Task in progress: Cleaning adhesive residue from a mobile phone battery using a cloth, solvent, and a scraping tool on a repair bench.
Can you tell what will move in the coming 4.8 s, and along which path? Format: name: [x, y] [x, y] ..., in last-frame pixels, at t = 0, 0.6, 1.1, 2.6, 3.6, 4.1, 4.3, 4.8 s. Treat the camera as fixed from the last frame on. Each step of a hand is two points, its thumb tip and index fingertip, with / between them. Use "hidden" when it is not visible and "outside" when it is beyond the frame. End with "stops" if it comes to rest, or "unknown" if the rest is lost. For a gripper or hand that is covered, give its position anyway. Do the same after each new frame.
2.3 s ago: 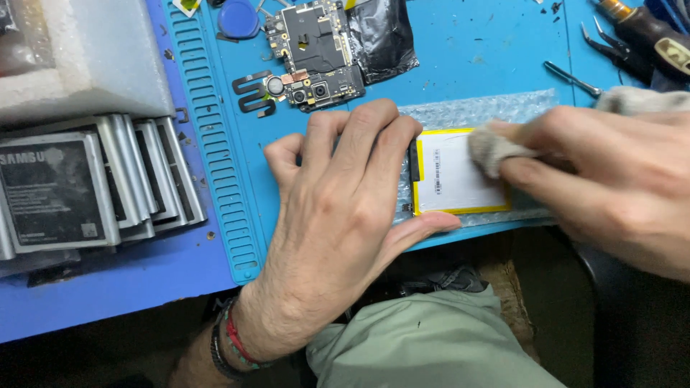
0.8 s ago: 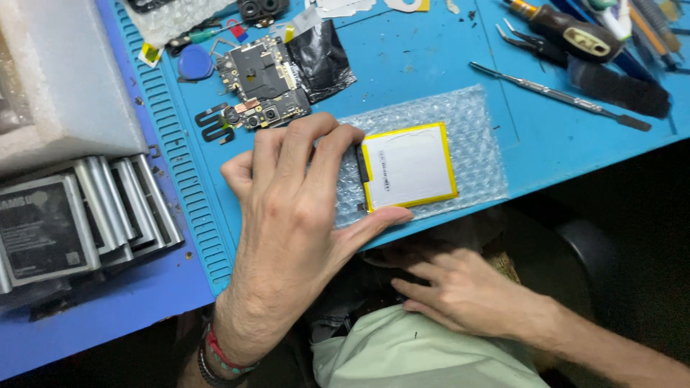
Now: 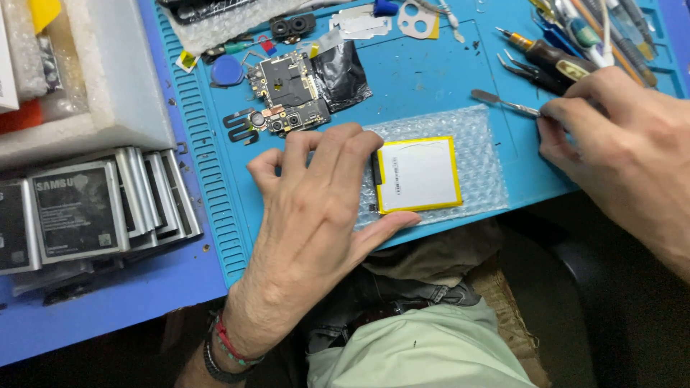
flat metal scraping tool: [536, 112] [548, 145] [506, 161] [498, 162] [491, 158] stops
white phone battery with yellow edges: [417, 176] [407, 166] stops
left hand: [420, 220]/[376, 144] [415, 213]/[374, 131] [413, 198]/[376, 128] [410, 218]/[373, 125] stops
right hand: [550, 107]/[553, 113] [561, 136]/[542, 134] [528, 157]/[541, 144] [521, 165]/[536, 151] [507, 162]/[523, 160] [501, 168]/[517, 162] [506, 166]/[520, 153] [504, 160]/[517, 157]

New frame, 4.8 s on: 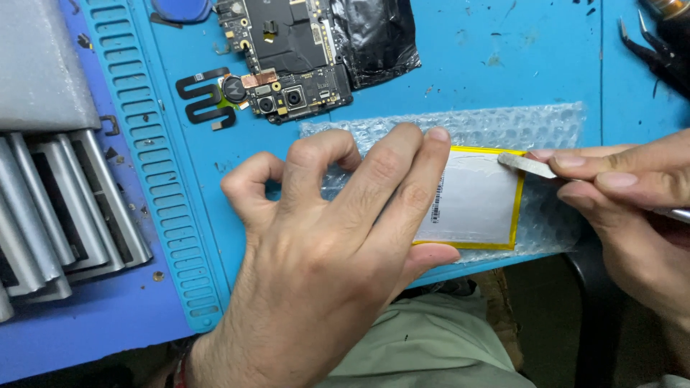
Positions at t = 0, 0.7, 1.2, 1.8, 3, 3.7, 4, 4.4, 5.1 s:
flat metal scraping tool: [557, 175] [568, 186] [557, 189] [562, 194] [546, 175] [549, 174] [558, 178] [549, 174] [551, 171]
right hand: [579, 182]/[603, 183] [589, 188]/[595, 193] [574, 191]/[561, 189] [584, 202]/[605, 206] [562, 191]/[602, 183] [564, 183]/[603, 182] [568, 185]/[587, 181] [566, 180]/[604, 180] [568, 177]/[609, 177]

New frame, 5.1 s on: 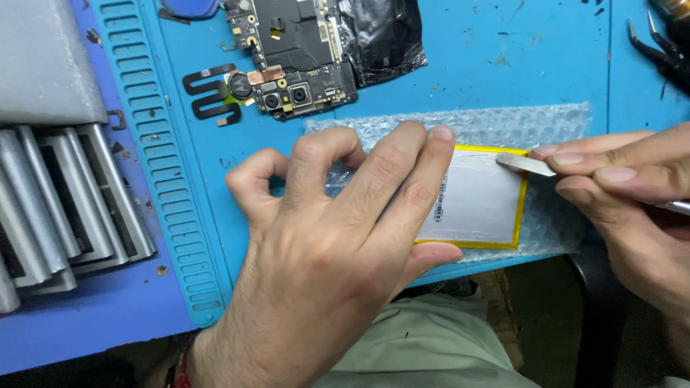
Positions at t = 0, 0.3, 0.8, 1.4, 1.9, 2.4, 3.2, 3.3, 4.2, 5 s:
flat metal scraping tool: [556, 172] [564, 174] [577, 178] [556, 177] [555, 177] [555, 173] [569, 162] [559, 156] [550, 152] [543, 154]
left hand: [452, 261]/[435, 131] [453, 263]/[434, 131] [452, 263]/[434, 133] [456, 259]/[434, 131] [451, 261]/[434, 131] [450, 259]/[430, 136] [451, 257]/[427, 139] [452, 255]/[426, 141] stops
right hand: [574, 179]/[615, 180] [586, 182]/[621, 180] [601, 186]/[628, 178] [570, 181]/[595, 186] [567, 179]/[580, 182] [571, 176]/[582, 177] [584, 170]/[610, 145] [564, 155]/[578, 137] [543, 150]/[532, 150] [544, 150]/[535, 150]

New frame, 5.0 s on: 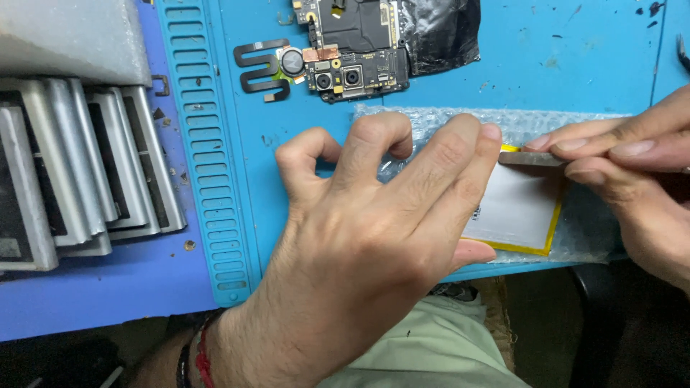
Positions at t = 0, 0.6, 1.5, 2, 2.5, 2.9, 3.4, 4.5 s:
flat metal scraping tool: [577, 161] [581, 165] [582, 163] [593, 164] [581, 166] [603, 169] [578, 170] [585, 179]
right hand: [579, 156]/[568, 156] [594, 158]/[575, 160] [599, 158]/[577, 162] [609, 150]/[596, 165] [587, 161]/[574, 161] [620, 158]/[609, 163] [602, 174]/[637, 165] [592, 164]/[577, 178]

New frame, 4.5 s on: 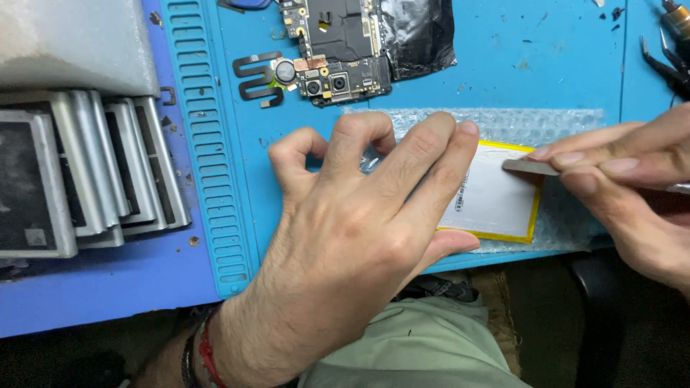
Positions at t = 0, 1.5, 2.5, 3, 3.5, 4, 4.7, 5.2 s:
grey cleaning cloth: hidden [482, 264] outside outside outside [689, 350] [551, 184] [492, 184]
flat metal scraping tool: [563, 172] [672, 126] stops
white phone battery with yellow edges: [491, 189] [490, 197] [490, 197] [490, 197] [490, 197] [490, 197] [483, 205] [482, 212]
left hand: [467, 247]/[459, 126] [392, 293]/[406, 263] outside outside outside [570, 356]/[548, 269] [478, 271]/[448, 165] [472, 274]/[438, 169]
right hand: [569, 158]/[558, 173] [411, 283]/[401, 270] outside/[602, 338] [507, 365]/[498, 335] outside [265, 374]/[267, 376] [586, 226]/[524, 184] [534, 245]/[480, 197]

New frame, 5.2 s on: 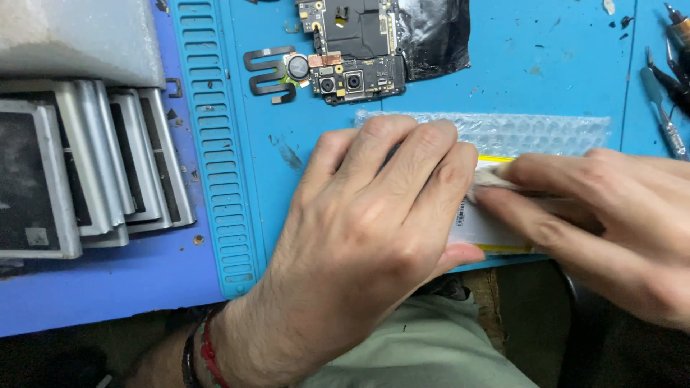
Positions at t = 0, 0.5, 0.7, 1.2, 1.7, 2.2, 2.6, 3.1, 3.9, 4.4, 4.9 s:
grey cleaning cloth: [498, 179] [501, 171] [493, 175] [492, 169] [489, 169] [511, 174] [530, 179] [601, 139] [508, 185] [518, 175] [514, 178]
left hand: [475, 268]/[451, 162] [484, 265]/[451, 175] [482, 269]/[452, 171] [477, 262]/[453, 171] [479, 267]/[447, 172] [485, 271]/[508, 110] [477, 271]/[506, 106] [488, 274]/[514, 84] [494, 266]/[508, 89] [488, 268]/[503, 90] [498, 268]/[506, 93]
right hand: [538, 240]/[486, 192] [526, 212]/[477, 177] [519, 213]/[475, 178] [523, 206]/[476, 176] [533, 207]/[479, 176] [545, 206]/[544, 204] [571, 222]/[530, 176] [596, 164]/[594, 136] [546, 249]/[495, 195] [554, 230]/[511, 179] [557, 239]/[507, 186]

